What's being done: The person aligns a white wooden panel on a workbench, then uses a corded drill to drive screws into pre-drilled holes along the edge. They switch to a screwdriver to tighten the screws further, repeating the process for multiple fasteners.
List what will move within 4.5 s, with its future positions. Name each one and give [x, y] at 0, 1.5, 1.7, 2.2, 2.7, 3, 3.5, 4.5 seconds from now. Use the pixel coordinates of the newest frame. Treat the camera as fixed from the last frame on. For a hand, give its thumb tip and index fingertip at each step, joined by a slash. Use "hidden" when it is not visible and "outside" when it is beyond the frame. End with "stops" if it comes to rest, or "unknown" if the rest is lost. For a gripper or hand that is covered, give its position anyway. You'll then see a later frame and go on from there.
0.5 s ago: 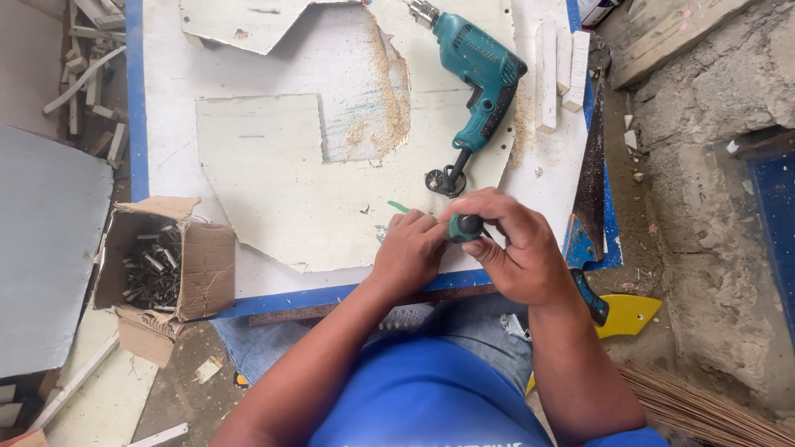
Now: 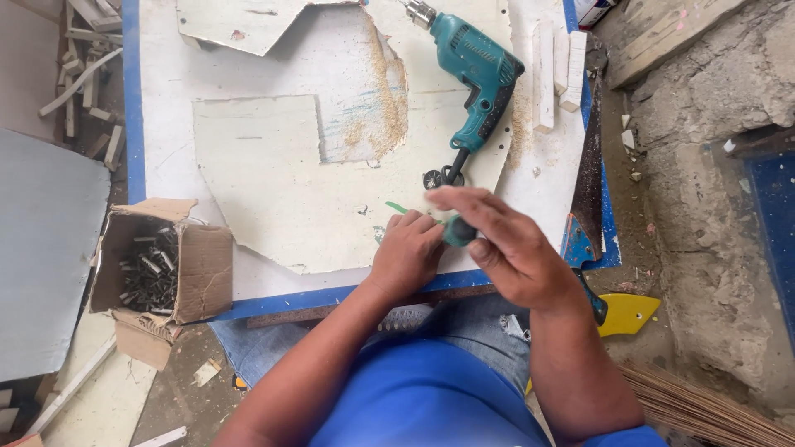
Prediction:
green and black handled screwdriver: [458, 231] [473, 214] [483, 193] [469, 207] [461, 211] [456, 218] [463, 193] [443, 209]
right hand: [470, 239]/[443, 189] [459, 216]/[460, 187] [473, 197]/[486, 156] [449, 223]/[470, 191] [437, 223]/[459, 196] [445, 233]/[430, 192] [461, 208]/[461, 159] [422, 225]/[424, 196]

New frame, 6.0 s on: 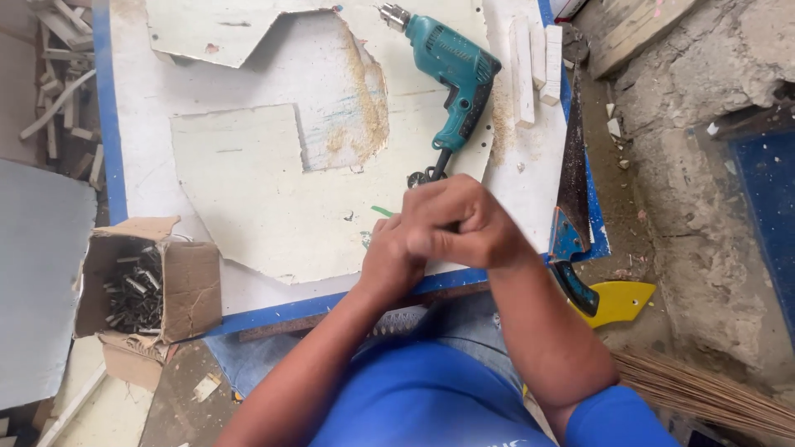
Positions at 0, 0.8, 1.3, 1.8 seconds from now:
left hand: [430, 240]/[424, 244] [433, 249]/[429, 253] [428, 245]/[423, 239] [426, 278]/[428, 240]
right hand: [408, 237]/[407, 255] [406, 208]/[392, 215] [395, 273]/[346, 259] [395, 302]/[362, 309]

